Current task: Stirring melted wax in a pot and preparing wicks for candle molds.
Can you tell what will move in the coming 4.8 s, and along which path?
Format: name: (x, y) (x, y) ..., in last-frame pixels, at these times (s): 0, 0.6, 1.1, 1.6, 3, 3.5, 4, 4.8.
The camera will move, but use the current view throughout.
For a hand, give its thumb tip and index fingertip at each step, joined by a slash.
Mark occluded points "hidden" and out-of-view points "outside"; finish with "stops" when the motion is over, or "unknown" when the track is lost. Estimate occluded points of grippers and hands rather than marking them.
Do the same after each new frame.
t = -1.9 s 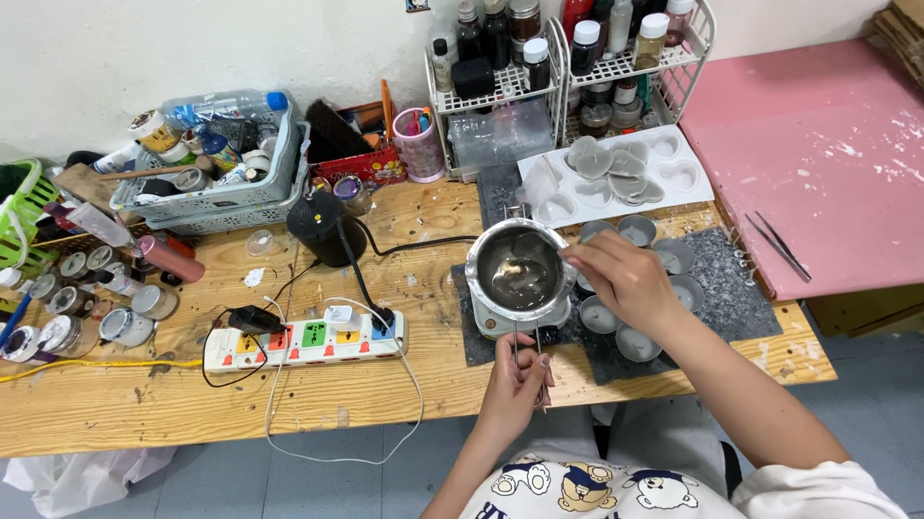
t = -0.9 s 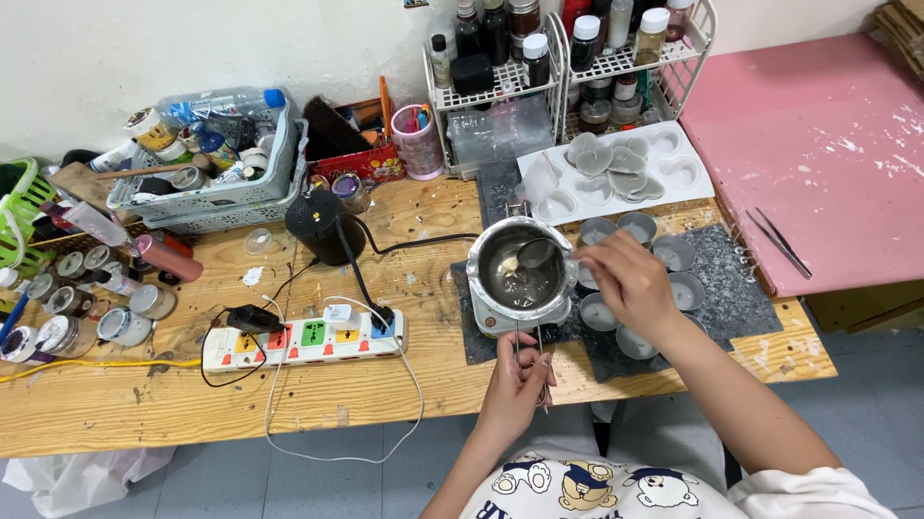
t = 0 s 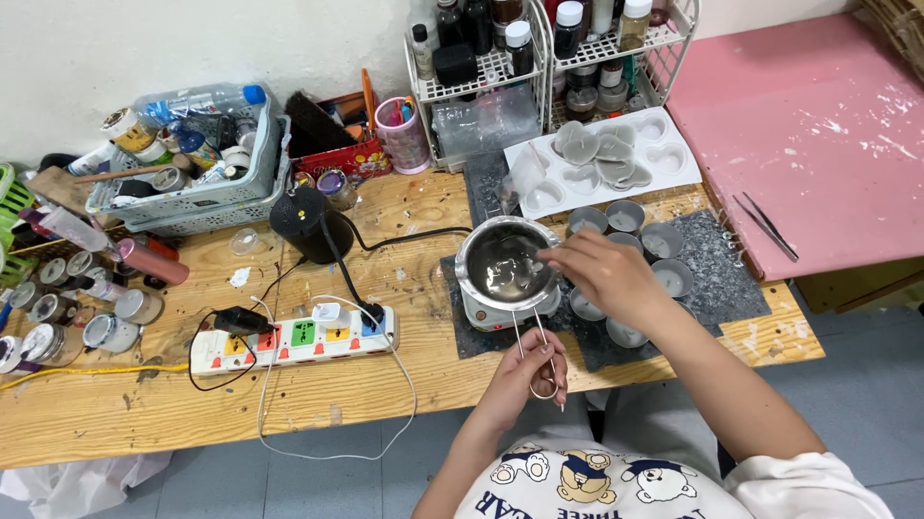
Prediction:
metal spoon: (534, 261) (531, 276) (537, 251) (528, 270) (544, 237) (546, 259) (546, 247) (555, 263)
right hand: (558, 269)/(542, 254) (560, 275)/(551, 266) (564, 265)/(555, 253) (558, 276)/(543, 263) (595, 237)/(584, 232) (581, 255)/(576, 253) (595, 241)/(585, 239) (583, 266)/(576, 258)

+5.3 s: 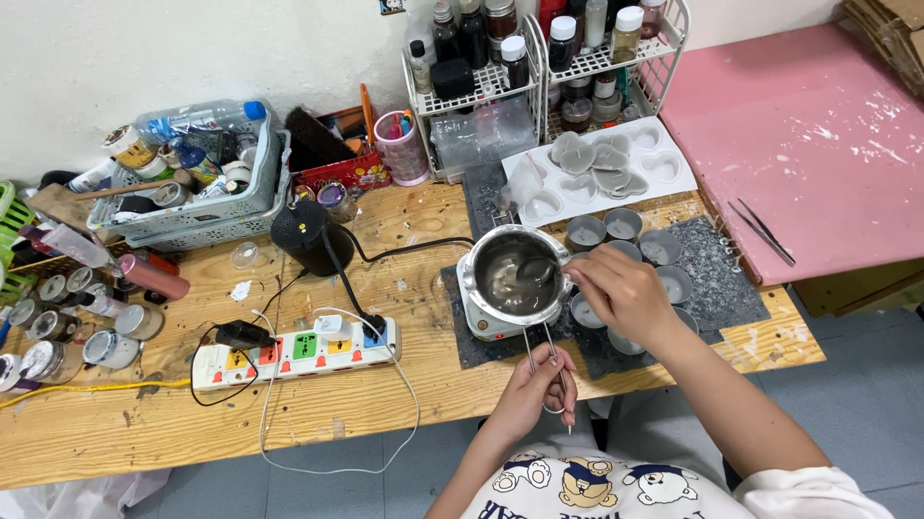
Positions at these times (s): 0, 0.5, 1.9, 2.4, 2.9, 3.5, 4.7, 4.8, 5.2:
metal spoon: (547, 268) (539, 264) (549, 278) (540, 244) (543, 273) (531, 282) (551, 266) stops
right hand: (574, 273)/(572, 266) (585, 252)/(574, 249) (574, 255)/(562, 258) (576, 259)/(570, 252) (561, 290)/(553, 275) (547, 285)/(539, 273) (598, 175)/(604, 160) (600, 174)/(604, 165) (634, 162)/(635, 159)

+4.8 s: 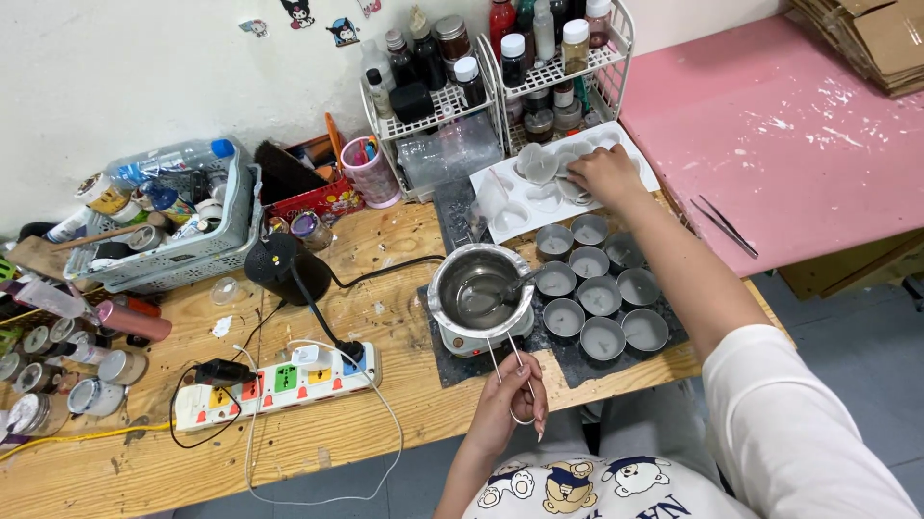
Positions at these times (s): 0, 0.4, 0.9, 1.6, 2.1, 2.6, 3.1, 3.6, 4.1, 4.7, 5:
flat gray wax piece: (579, 172) (590, 169) (626, 240) (652, 284) (676, 309) (671, 301) (623, 296) (588, 291) (581, 313) stops
left hand: (523, 365)/(535, 376) (528, 379)/(538, 366) (523, 372)/(538, 363) (593, 434)/(599, 383) (643, 320)/(670, 339) (644, 297)/(648, 342) (603, 300)/(607, 336) (570, 292)/(582, 335) (574, 302)/(567, 296) (575, 300)/(562, 293) (568, 304)/(555, 290)
right hand: (570, 180)/(574, 170) (600, 166)/(602, 163) (648, 236)/(633, 231) (654, 298)/(676, 266) (688, 311)/(695, 281) (674, 309)/(670, 265) (614, 301)/(610, 283) (587, 301)/(593, 295) (584, 297)/(580, 300) (583, 270)/(568, 285) (569, 259)/(553, 266)

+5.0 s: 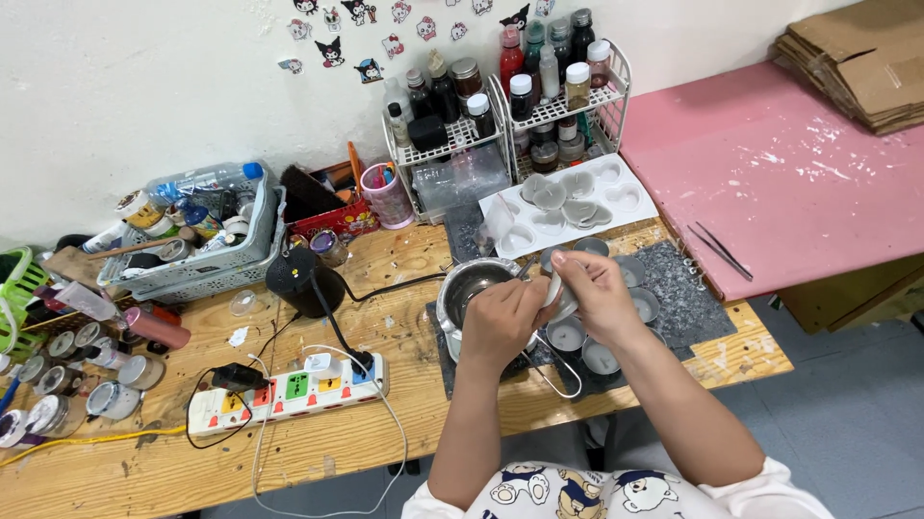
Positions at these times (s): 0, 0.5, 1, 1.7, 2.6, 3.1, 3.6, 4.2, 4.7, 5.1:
flat gray wax piece: (559, 296) (556, 283) (559, 282) (572, 297) (584, 281) (593, 282) (575, 300) (573, 301) (577, 293) (571, 301)
left hand: (556, 298)/(543, 284) (554, 289)/(542, 280) (546, 291)/(542, 286) (550, 311)/(553, 305) (559, 307)/(551, 297) (521, 303)/(539, 285) (547, 289)/(546, 293) (542, 296)/(549, 306) (555, 304)/(550, 295) (557, 318)/(541, 307)
right hand: (559, 260)/(545, 268) (565, 233)/(553, 248) (581, 226)/(570, 251) (564, 304)/(553, 304) (586, 252)/(579, 259) (609, 236)/(590, 274) (585, 274)/(560, 288) (552, 301)/(555, 296) (561, 295)/(562, 300) (559, 285)/(544, 293)

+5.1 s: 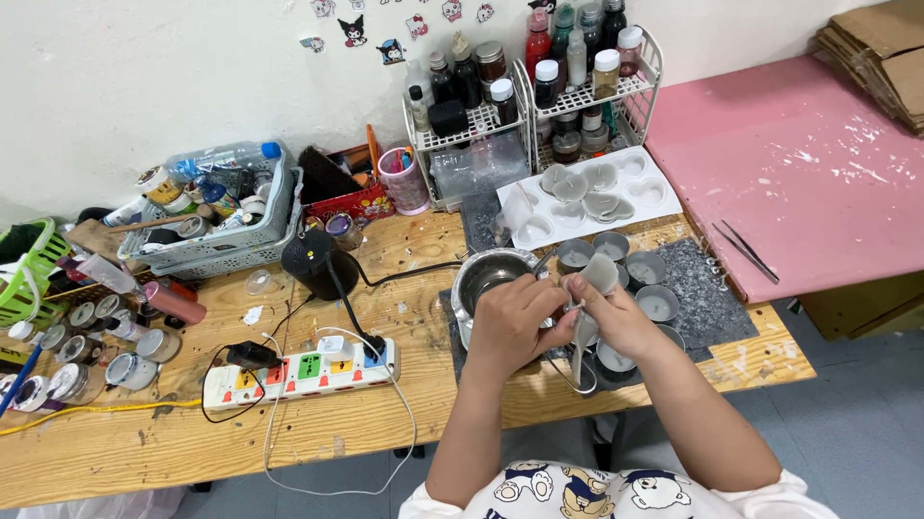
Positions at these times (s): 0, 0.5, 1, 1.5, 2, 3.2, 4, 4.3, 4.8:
flat gray wax piece: (591, 296) (609, 271) (586, 266) (565, 289) (568, 273) hidden hidden (514, 290) (514, 290)
small wick with metal tab: hidden hidden hidden hidden hidden hidden (545, 291) (577, 290) (592, 299)
left hand: (576, 312)/(561, 300) (526, 293)/(523, 297) (481, 273)/(498, 279) (552, 283)/(529, 293) (527, 270)/(498, 282) (474, 275)/(480, 271) (551, 295)/(545, 279) (572, 305)/(569, 284) (588, 299)/(580, 304)
right hand: (578, 279)/(561, 287) (614, 247)/(596, 267) (600, 248)/(594, 241) (582, 292)/(579, 277) (579, 279)/(564, 269) (518, 288)/(507, 275) (553, 299)/(557, 284) (585, 296)/(588, 286) (590, 303)/(608, 309)

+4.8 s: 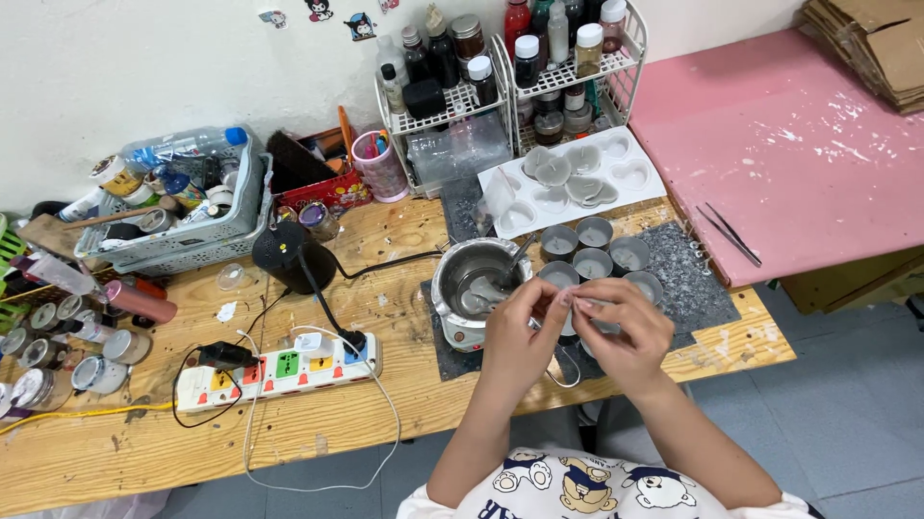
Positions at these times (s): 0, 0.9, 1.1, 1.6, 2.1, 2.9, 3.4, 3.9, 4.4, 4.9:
small wick with metal tab: (572, 296) (573, 292) (572, 298) (570, 297) (575, 305) (597, 308) (684, 277) (713, 259) (725, 263) (734, 270)
left hand: (568, 296)/(560, 301) (566, 295)/(567, 299) (568, 298)/(565, 306) (568, 296)/(563, 303) (578, 313)/(567, 316) (524, 283)/(531, 282) (482, 269)/(475, 270) (487, 269)/(480, 269) (492, 272)/(480, 278) (502, 313)/(497, 311)
right hand: (571, 300)/(589, 306) (585, 303)/(601, 306) (588, 305)/(604, 305) (589, 311)/(597, 292) (582, 309)/(581, 315) (611, 292)/(598, 307) (708, 265)/(691, 267) (723, 266)/(725, 256) (735, 269)/(740, 260) (748, 270)/(753, 262)

